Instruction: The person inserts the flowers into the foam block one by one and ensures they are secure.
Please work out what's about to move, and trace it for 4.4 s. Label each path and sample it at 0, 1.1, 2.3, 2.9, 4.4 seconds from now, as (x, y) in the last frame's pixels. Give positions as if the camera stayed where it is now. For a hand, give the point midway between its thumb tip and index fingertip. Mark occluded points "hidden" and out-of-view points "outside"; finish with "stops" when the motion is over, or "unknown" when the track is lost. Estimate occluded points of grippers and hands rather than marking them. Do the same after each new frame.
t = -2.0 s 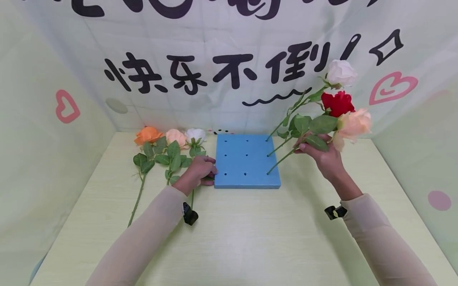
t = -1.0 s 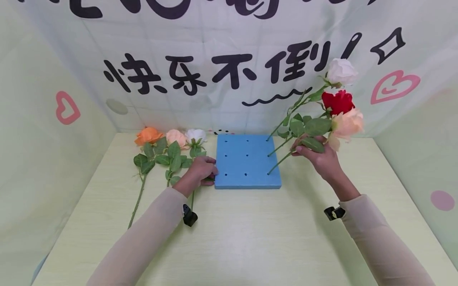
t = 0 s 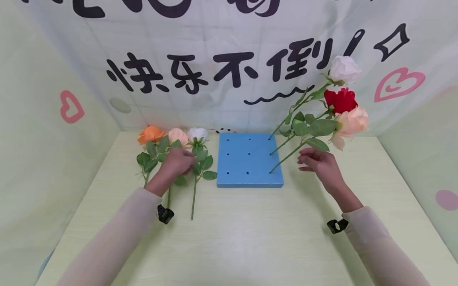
white rose: (197, 160) (196, 160) (198, 149) (193, 141) (183, 110)
left hand: (187, 162) (185, 175) (191, 161) (190, 154) (195, 123)
right hand: (291, 155) (275, 167) (273, 170) stops

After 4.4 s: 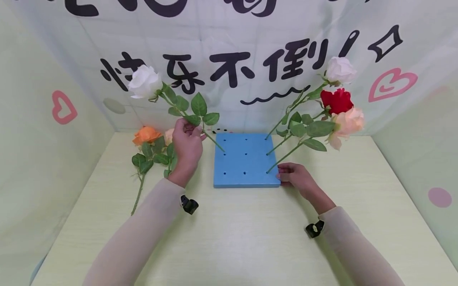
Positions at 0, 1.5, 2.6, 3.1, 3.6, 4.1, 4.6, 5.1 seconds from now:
white rose: (180, 110) (194, 104) (201, 104) stops
left hand: (191, 123) (201, 116) (205, 119) (206, 119) (206, 120) (200, 121) (188, 126) (174, 139)

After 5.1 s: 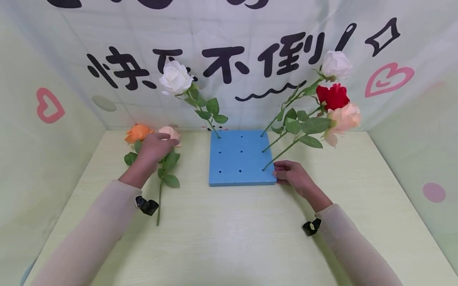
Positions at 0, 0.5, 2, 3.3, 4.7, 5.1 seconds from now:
peach rose with a loose petal: (163, 164) (163, 164) (165, 163) (166, 153) (156, 125) (158, 121)
left hand: (167, 138) (156, 145) (160, 164) (158, 150) (153, 126) (159, 123)

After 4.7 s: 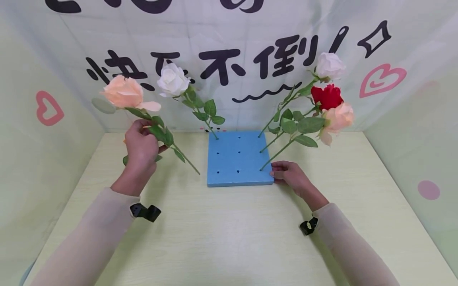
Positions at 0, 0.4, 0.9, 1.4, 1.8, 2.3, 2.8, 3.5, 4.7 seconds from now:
peach rose with a loose petal: (155, 126) (157, 122) (166, 121) (175, 123) (183, 121) (193, 121) (196, 123) (194, 121) (188, 119)
left hand: (151, 128) (157, 124) (166, 126) (174, 124) (181, 122) (189, 122) (191, 123) (189, 123) (176, 129)

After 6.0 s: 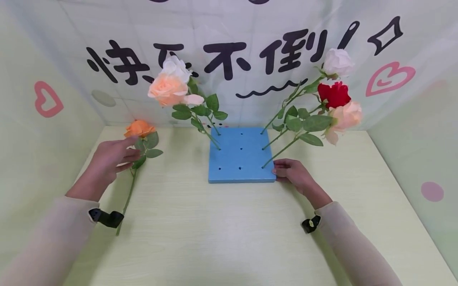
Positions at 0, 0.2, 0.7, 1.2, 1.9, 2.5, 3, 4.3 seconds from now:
orange rose: (137, 161) (137, 161) (137, 161) (137, 161) (144, 161) (142, 160) (144, 155) (127, 127)
left hand: (130, 139) (128, 142) (120, 149) (125, 159) (132, 167) (132, 171) (136, 165) (139, 140)

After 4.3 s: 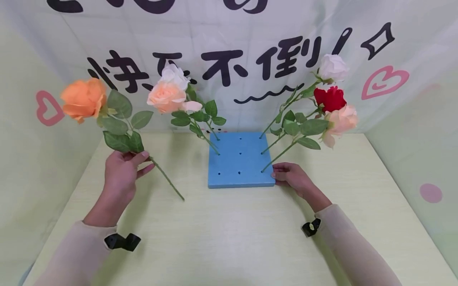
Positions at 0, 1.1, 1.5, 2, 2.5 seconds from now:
orange rose: (127, 133) (137, 139) (149, 137) (166, 135) (188, 131)
left hand: (139, 146) (160, 148) (169, 146) (181, 145) (193, 144)

